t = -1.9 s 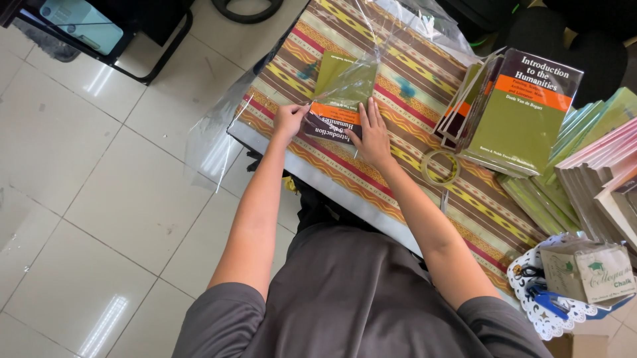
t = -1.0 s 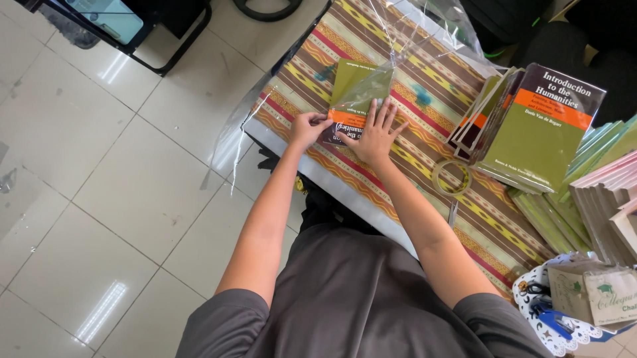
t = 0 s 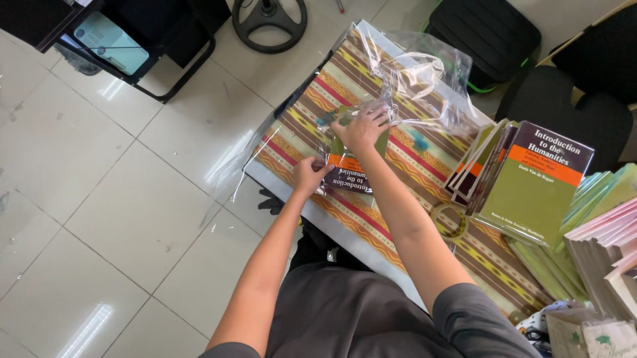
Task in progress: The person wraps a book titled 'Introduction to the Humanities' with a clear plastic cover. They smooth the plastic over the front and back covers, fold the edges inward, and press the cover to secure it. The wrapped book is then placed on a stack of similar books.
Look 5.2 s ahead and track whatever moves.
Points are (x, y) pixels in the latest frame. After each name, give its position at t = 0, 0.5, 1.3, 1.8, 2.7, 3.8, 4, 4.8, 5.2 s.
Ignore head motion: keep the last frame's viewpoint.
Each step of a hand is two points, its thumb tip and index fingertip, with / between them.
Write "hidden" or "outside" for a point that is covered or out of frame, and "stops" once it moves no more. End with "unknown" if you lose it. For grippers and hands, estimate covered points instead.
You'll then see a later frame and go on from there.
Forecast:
green Introduction to the Humanities book: (353, 154) (355, 158) (355, 150) (358, 152) (361, 160) (349, 132) (347, 133) (341, 133) (340, 133)
clear plastic cover sheet: (358, 119) (364, 121) (342, 102) (351, 107) (361, 112) (344, 114) stops
left hand: (332, 166)/(325, 163) (339, 168)/(346, 159) (338, 172)/(347, 132) (357, 135)/(337, 99) (351, 135)/(324, 100) (314, 146)/(313, 144) (314, 144)/(315, 145) (318, 141)/(311, 138) (318, 138)/(313, 133)
right hand: (332, 124)/(372, 102) (334, 142)/(368, 109) (292, 77)/(307, 58) (348, 94)/(352, 72) (399, 124)/(406, 120) (362, 159)/(373, 141) (366, 159)/(377, 134) (361, 153)/(366, 141) (359, 153)/(365, 138)

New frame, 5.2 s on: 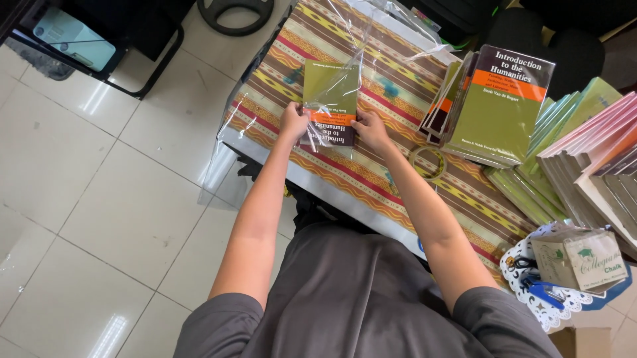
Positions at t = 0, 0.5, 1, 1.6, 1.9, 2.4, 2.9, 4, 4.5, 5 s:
green Introduction to the Humanities book: (330, 103) (333, 104) (334, 106) (336, 108) (335, 111) (339, 108) (343, 109) (350, 112) (346, 114) (343, 112)
clear plastic cover sheet: (328, 84) (331, 84) (333, 85) (337, 86) (337, 88) (336, 88) (338, 91) stops
left hand: (309, 112)/(304, 108) (313, 111)/(305, 94) (312, 112)/(306, 100) (309, 113)/(307, 100) (308, 118)/(308, 100) (313, 123)/(309, 103) (311, 141)/(309, 135) (320, 129)/(318, 117) (316, 124)/(322, 114) (315, 118)/(314, 115)
right hand: (352, 120)/(356, 105) (354, 117)/(355, 105) (355, 116)/(359, 101) (351, 131)/(361, 96) (352, 134)/(368, 95) (322, 142)/(333, 113) (325, 141)/(323, 102) (338, 148)/(338, 101) (331, 146)/(333, 91) (329, 143)/(335, 88)

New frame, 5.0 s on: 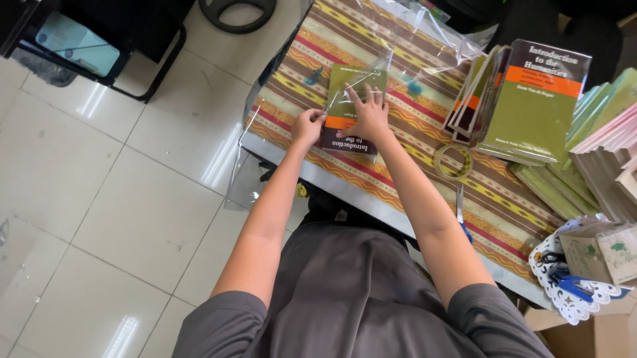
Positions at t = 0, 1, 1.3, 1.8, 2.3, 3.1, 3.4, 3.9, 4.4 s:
clear plastic cover sheet: (352, 89) (357, 80) (364, 63) (364, 30) (353, 42) (343, 51) (339, 61) (345, 64) (344, 74)
left hand: (326, 116)/(325, 113) (369, 91)/(369, 67) (401, 69)/(403, 62) (318, 1)/(315, 9) (306, 23)/(304, 30) (318, 83)/(305, 72) (323, 79)/(318, 73) (320, 73)/(322, 66) (321, 70)/(325, 72)
right hand: (341, 141)/(346, 85) (353, 110)/(351, 89) (352, 93)/(360, 68) (343, 107)/(355, 67) (347, 113)/(346, 61) (344, 111)/(343, 57) (343, 113)/(341, 59) (341, 110)/(342, 59) (357, 87)/(382, 60)

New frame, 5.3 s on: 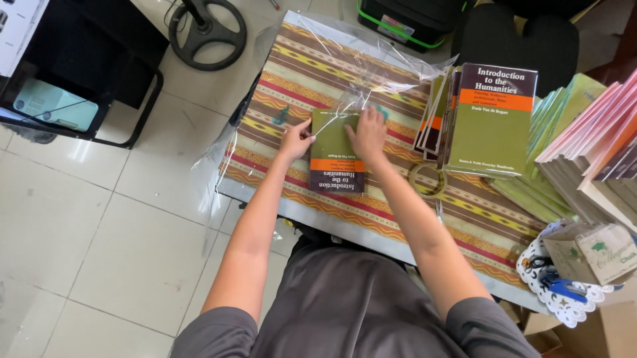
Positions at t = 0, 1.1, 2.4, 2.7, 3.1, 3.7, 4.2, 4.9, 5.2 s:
green Introduction to the Humanities book: (337, 150) (337, 140) (336, 136) (337, 135) (335, 135) (333, 138) (337, 143) (337, 141) (336, 137)
left hand: (314, 137)/(312, 118) (312, 164)/(308, 163) (312, 183)/(304, 166) (310, 183)/(295, 165) (318, 174)/(309, 155) (298, 157)/(298, 158) (305, 165)/(304, 166) (311, 182)/(307, 170) (326, 177)/(308, 163)
right hand: (346, 131)/(367, 104) (331, 159)/(338, 129) (335, 176)/(335, 155) (328, 181)/(333, 152) (327, 177)/(323, 157) (322, 169)/(317, 155) (330, 169)/(320, 136) stops

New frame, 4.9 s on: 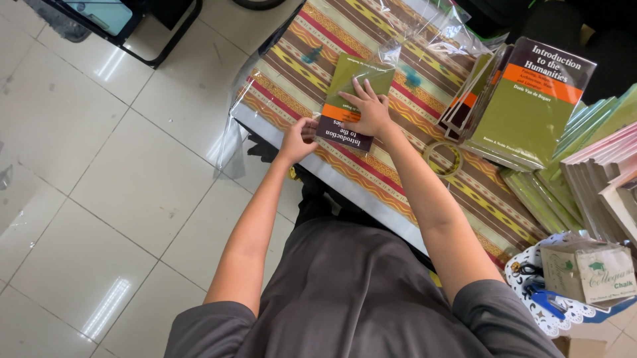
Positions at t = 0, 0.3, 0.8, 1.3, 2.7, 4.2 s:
green Introduction to the Humanities book: (355, 102) (355, 97) (356, 88) (361, 88) (354, 102) (361, 100)
clear plastic cover sheet: (351, 81) (353, 75) (354, 69) (356, 71) (360, 72) (366, 70)
left hand: (318, 140)/(317, 126) (334, 138)/(320, 119) (329, 132)/(315, 116) (322, 117)/(316, 119) (339, 92)/(336, 46) (343, 82)/(347, 44)
right hand: (344, 130)/(339, 95) (339, 131)/(340, 94) (340, 135)/(337, 95) (343, 134)/(340, 98) (377, 98)/(391, 62) (393, 73)/(398, 54)

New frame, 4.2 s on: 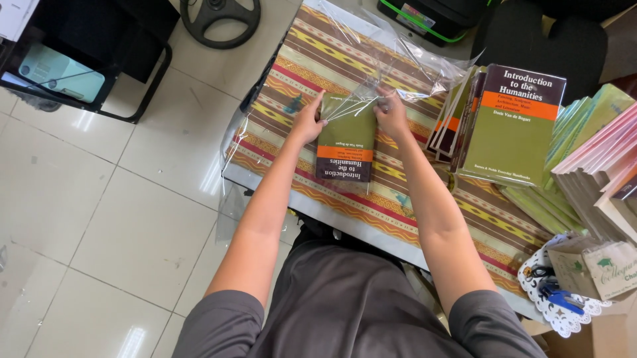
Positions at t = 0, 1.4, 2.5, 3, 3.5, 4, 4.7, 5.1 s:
green Introduction to the Humanities book: (346, 137) (348, 121) (346, 122) (346, 126) (347, 127) stops
left hand: (326, 123)/(323, 87) (319, 156)/(318, 144) (319, 149)/(312, 148) (329, 114)/(319, 106) (332, 101)/(324, 76) (332, 106)/(326, 81) (322, 108)/(316, 105) (322, 107)/(316, 108)
right hand: (374, 108)/(375, 89) (341, 155)/(337, 134) (356, 146)/(350, 129) (356, 147)/(351, 130) (359, 149)/(354, 130) (355, 151)/(381, 107) (359, 148)/(377, 107) (361, 150)/(358, 121)

